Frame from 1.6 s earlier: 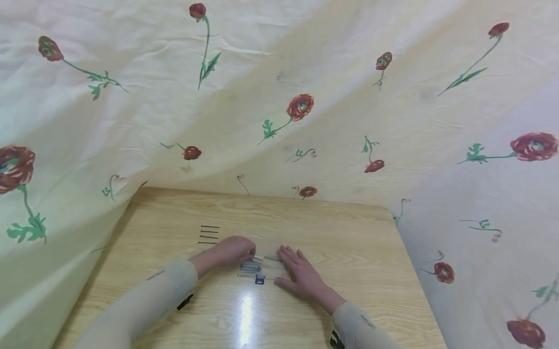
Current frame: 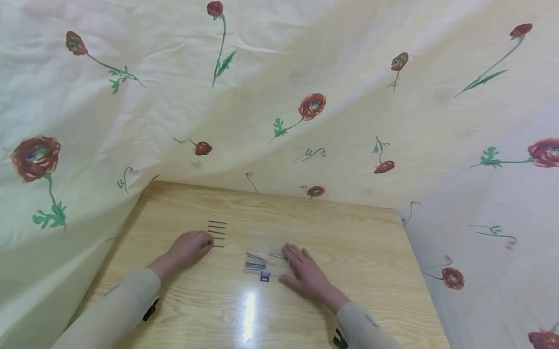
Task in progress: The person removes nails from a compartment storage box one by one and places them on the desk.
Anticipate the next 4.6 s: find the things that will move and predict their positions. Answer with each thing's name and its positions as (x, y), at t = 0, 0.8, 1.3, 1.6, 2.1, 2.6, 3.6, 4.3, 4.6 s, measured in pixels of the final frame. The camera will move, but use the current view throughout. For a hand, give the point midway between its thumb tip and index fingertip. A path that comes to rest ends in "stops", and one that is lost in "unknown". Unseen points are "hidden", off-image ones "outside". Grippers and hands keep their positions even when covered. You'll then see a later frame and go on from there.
dark metal nail: hidden hidden hidden hidden hidden hidden (261, 257) (255, 249) (226, 245)
left hand: (220, 247) (222, 245) (247, 245) (261, 250) (266, 258) (268, 259) (266, 258) (261, 252) (234, 247)

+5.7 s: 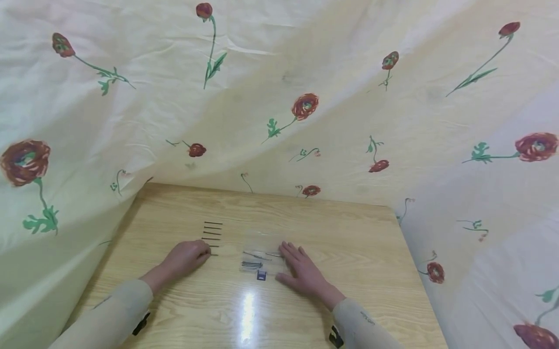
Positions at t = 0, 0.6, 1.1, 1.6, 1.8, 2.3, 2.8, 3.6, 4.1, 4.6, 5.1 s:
left hand: (217, 256) (219, 251) (245, 247) (259, 254) (260, 257) (264, 257) (261, 257) (262, 260) (261, 259) (264, 257) (257, 254)

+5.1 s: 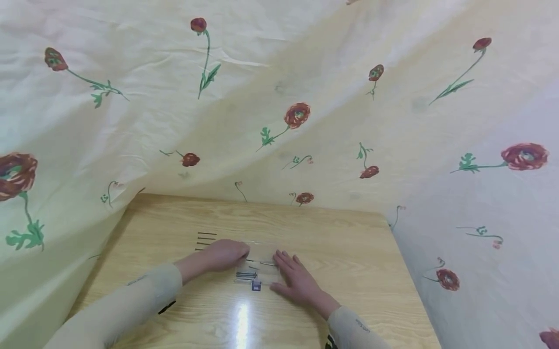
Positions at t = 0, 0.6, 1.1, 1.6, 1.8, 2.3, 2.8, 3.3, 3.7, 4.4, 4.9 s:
dark metal nail: (248, 260) (206, 266) (204, 272) (204, 271) (204, 271) hidden hidden hidden hidden hidden hidden
left hand: (251, 260) (211, 266) (209, 273) (209, 272) (209, 271) (220, 265) (252, 261) (266, 268) stops

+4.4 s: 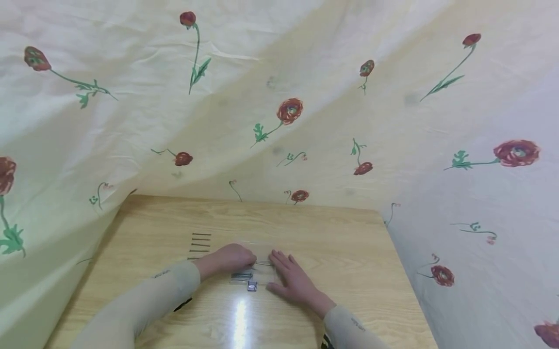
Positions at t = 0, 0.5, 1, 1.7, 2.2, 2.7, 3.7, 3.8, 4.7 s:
dark metal nail: (252, 269) (255, 266) (244, 253) (198, 279) stops
left hand: (259, 267) (259, 266) (248, 255) (202, 280) (200, 283) (202, 283) (202, 283) (200, 282) (215, 271)

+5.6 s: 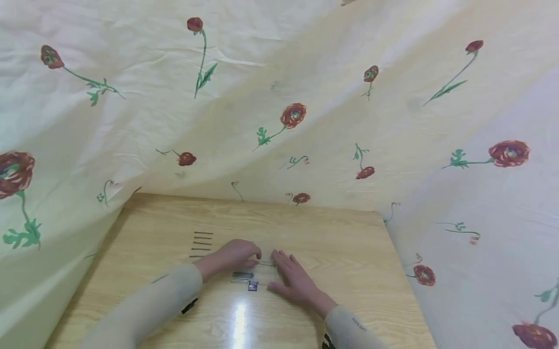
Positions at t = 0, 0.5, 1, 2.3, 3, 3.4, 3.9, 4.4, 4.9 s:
dark metal nail: (266, 264) (266, 266) (265, 267) (262, 264) (208, 263) (194, 282) (195, 293) (196, 289) (195, 285)
left hand: (267, 263) (273, 268) (273, 271) (267, 266) (214, 265) (203, 283) (200, 293) (202, 289) (201, 286)

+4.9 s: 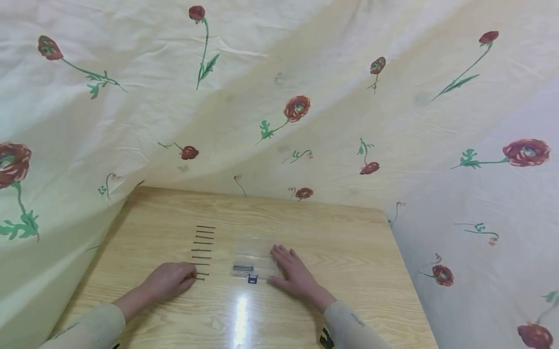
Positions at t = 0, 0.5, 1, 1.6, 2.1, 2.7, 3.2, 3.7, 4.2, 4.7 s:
dark metal nail: hidden hidden hidden hidden hidden (244, 270) (245, 272) (245, 270) (221, 259) (195, 271)
left hand: (204, 280) (204, 277) (220, 266) (250, 268) (252, 273) (253, 274) (252, 273) (252, 271) (230, 261) (205, 273)

